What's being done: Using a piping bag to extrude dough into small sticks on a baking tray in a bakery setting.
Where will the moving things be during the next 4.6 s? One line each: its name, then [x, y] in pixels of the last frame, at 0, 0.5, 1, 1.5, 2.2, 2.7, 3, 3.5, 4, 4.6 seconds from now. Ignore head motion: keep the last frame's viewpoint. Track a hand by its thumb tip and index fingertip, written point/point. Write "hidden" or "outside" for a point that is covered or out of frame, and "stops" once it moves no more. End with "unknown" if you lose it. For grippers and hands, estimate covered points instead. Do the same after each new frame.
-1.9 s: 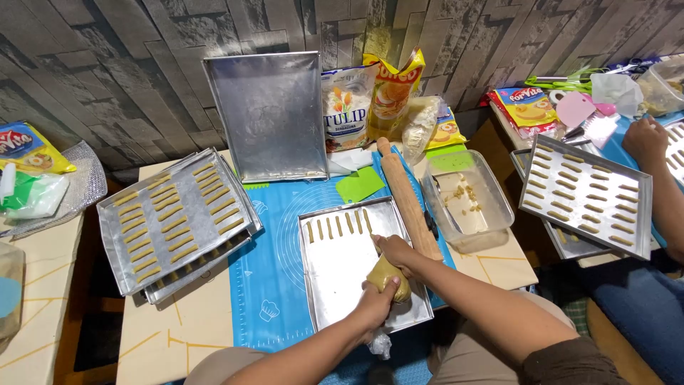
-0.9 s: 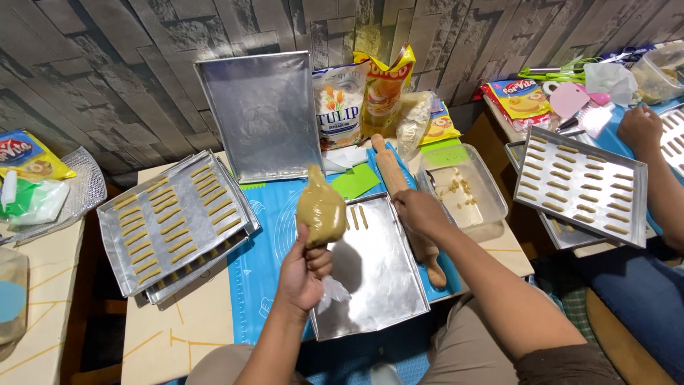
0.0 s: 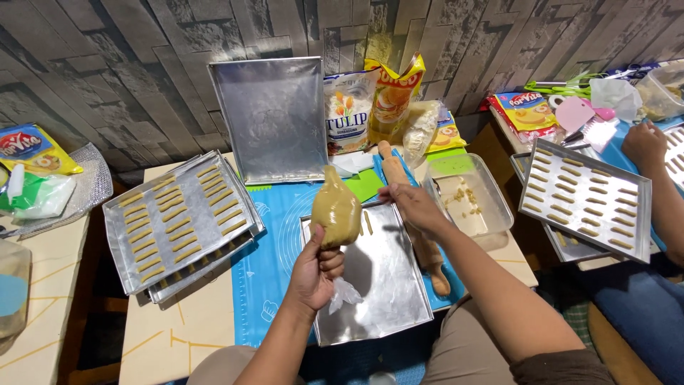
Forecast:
piping bag filled with dough: [336, 211] [376, 249] [384, 265] [388, 264] [391, 264] [405, 258] [386, 235] [329, 204] [335, 206] [375, 239]
left hand: [320, 227]/[321, 249] [377, 257]/[373, 254] [391, 277]/[377, 269] [395, 280]/[380, 268] [398, 277]/[384, 269] [399, 272]/[400, 268] [369, 246]/[384, 251] [312, 217]/[319, 239] [315, 221]/[321, 244] [377, 252]/[372, 240]
right hand: [393, 184]/[378, 192] [363, 234]/[367, 231] [372, 246]/[376, 236] [371, 236]/[376, 237] [377, 231]/[383, 239] [406, 198]/[390, 222] [392, 207]/[375, 217] [423, 183]/[416, 179] [411, 180]/[405, 174] [373, 211]/[367, 215]

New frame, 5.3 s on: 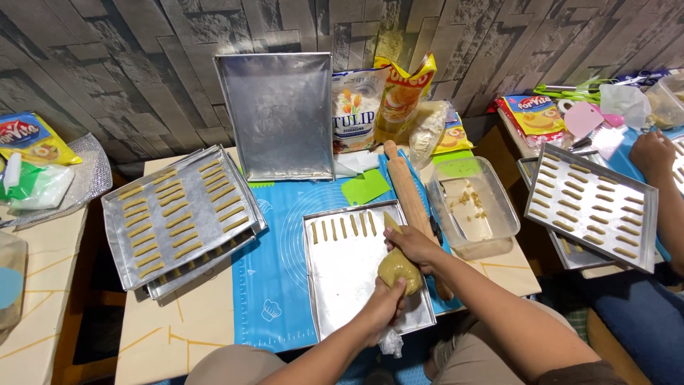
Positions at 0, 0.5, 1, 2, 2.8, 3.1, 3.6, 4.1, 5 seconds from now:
piping bag filled with dough: [399, 267] [396, 264] [391, 262] [390, 263] [391, 267] [392, 270] [393, 273] [394, 277] [396, 282]
left hand: [402, 278]/[400, 278] [391, 266]/[382, 253] [405, 271]/[377, 253] [404, 273]/[378, 256] [406, 277]/[378, 260] [406, 280]/[378, 262] [409, 284]/[380, 265] [411, 287]/[383, 269] [414, 293]/[382, 275]
right hand: [384, 228]/[389, 241] [386, 219]/[388, 235] [383, 218]/[386, 233] [382, 219]/[386, 234] [384, 223]/[387, 239] [385, 224]/[388, 241] [387, 228]/[389, 243] [389, 232]/[390, 248] [391, 238]/[392, 256]

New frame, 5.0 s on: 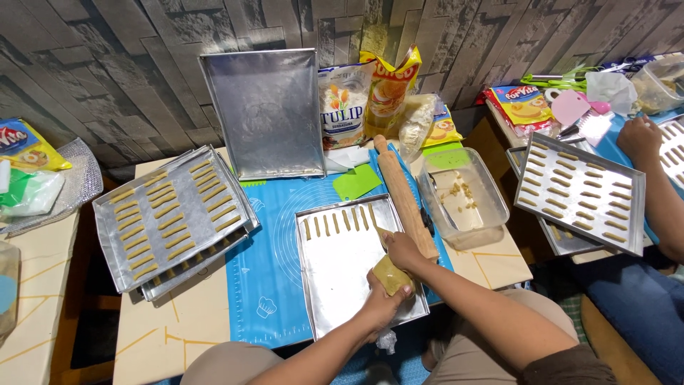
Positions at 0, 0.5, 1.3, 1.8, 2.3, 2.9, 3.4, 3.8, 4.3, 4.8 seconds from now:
piping bag filled with dough: [391, 274] [397, 259] [393, 243] [393, 242] [393, 245] [397, 249] [400, 252] [400, 255] [403, 258] [405, 258]
left hand: [408, 284]/[377, 268] [410, 270]/[390, 251] [410, 247]/[383, 231] [404, 245]/[382, 235] [406, 248]/[384, 240] [409, 253]/[388, 244] [412, 258]/[391, 249] [414, 261]/[400, 257] [417, 264]/[401, 261] [414, 268]/[392, 247]
right hand: [385, 231]/[386, 249] [389, 216]/[393, 220] [382, 206]/[395, 213] [386, 203]/[395, 212] [387, 208]/[394, 216] [387, 210]/[395, 219] [389, 214]/[398, 223] [393, 220]/[396, 225] stops

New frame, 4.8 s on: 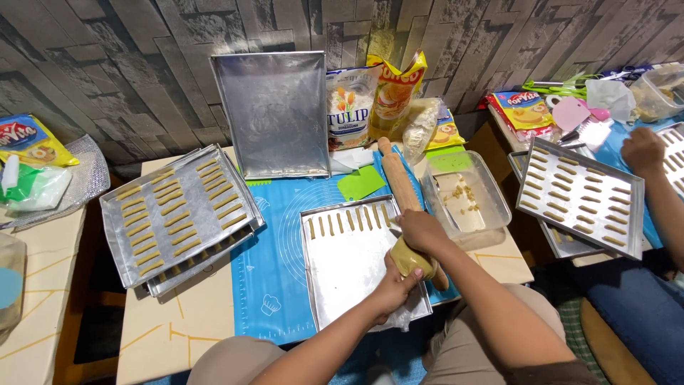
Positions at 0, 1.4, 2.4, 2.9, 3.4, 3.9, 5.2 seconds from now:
piping bag filled with dough: [409, 258] [380, 226] [363, 261] [359, 266] [357, 257] [372, 254] [354, 265]
left hand: [419, 267]/[396, 247] [386, 261]/[371, 244] [344, 238]/[336, 213] [346, 232]/[334, 211] [360, 245]/[351, 215] [357, 234]/[353, 240] [323, 229]/[330, 245]
right hand: [402, 222]/[404, 227] [370, 238]/[373, 219] [351, 267]/[349, 244] [351, 250]/[354, 247] [356, 258]/[344, 239] [367, 231]/[355, 230] [360, 249]/[346, 258]

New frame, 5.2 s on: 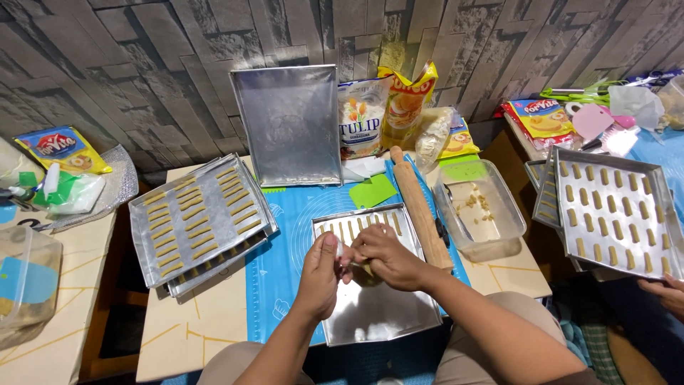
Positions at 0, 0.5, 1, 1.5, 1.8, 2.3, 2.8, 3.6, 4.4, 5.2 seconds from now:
piping bag filled with dough: [363, 274] [359, 279] [358, 276] [348, 289] [353, 283] [358, 277] [349, 282] [353, 269] [342, 258] [381, 245]
left hand: [333, 237]/[340, 253] [337, 241]/[342, 262] [328, 241]/[336, 265] [330, 240]/[336, 260] [334, 246]/[338, 270] [335, 254]/[343, 277] [329, 241]/[336, 264] [328, 256]/[339, 278] [336, 265]/[348, 291] [385, 289]/[391, 287]
right hand: [370, 258]/[356, 267] [355, 265]/[342, 277] [363, 261]/[345, 268] [348, 272]/[339, 285] [364, 277]/[344, 276] [365, 269]/[362, 272] [353, 270]/[335, 269] [355, 265]/[348, 281] [358, 242]/[350, 291] [372, 255]/[372, 226]

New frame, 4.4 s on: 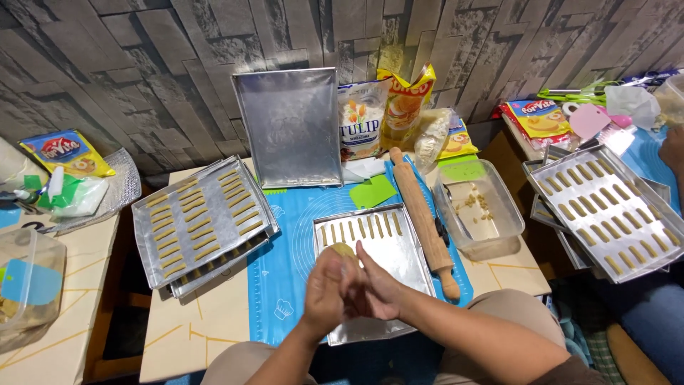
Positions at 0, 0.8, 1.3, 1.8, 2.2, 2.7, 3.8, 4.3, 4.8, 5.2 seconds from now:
piping bag filled with dough: [342, 257] [380, 244] [386, 271] [378, 290] [366, 299] [364, 297] [365, 301] [367, 305] [370, 307] [372, 310]
left hand: [335, 263]/[348, 289] [385, 288]/[391, 286] [397, 302]/[399, 320] [391, 311]/[396, 337] [378, 312]/[390, 331] [377, 307]/[388, 323] [377, 309]/[387, 322] [380, 314]/[388, 327] [382, 317]/[389, 330] [384, 319]/[394, 333]
right hand: [357, 241]/[350, 289] [371, 254]/[371, 225] [371, 254]/[370, 243] [354, 259]/[361, 264] [338, 264]/[345, 282] [332, 257]/[346, 280] [341, 266]/[348, 282] [342, 269]/[350, 280] [346, 273]/[352, 285] [347, 276]/[352, 288]

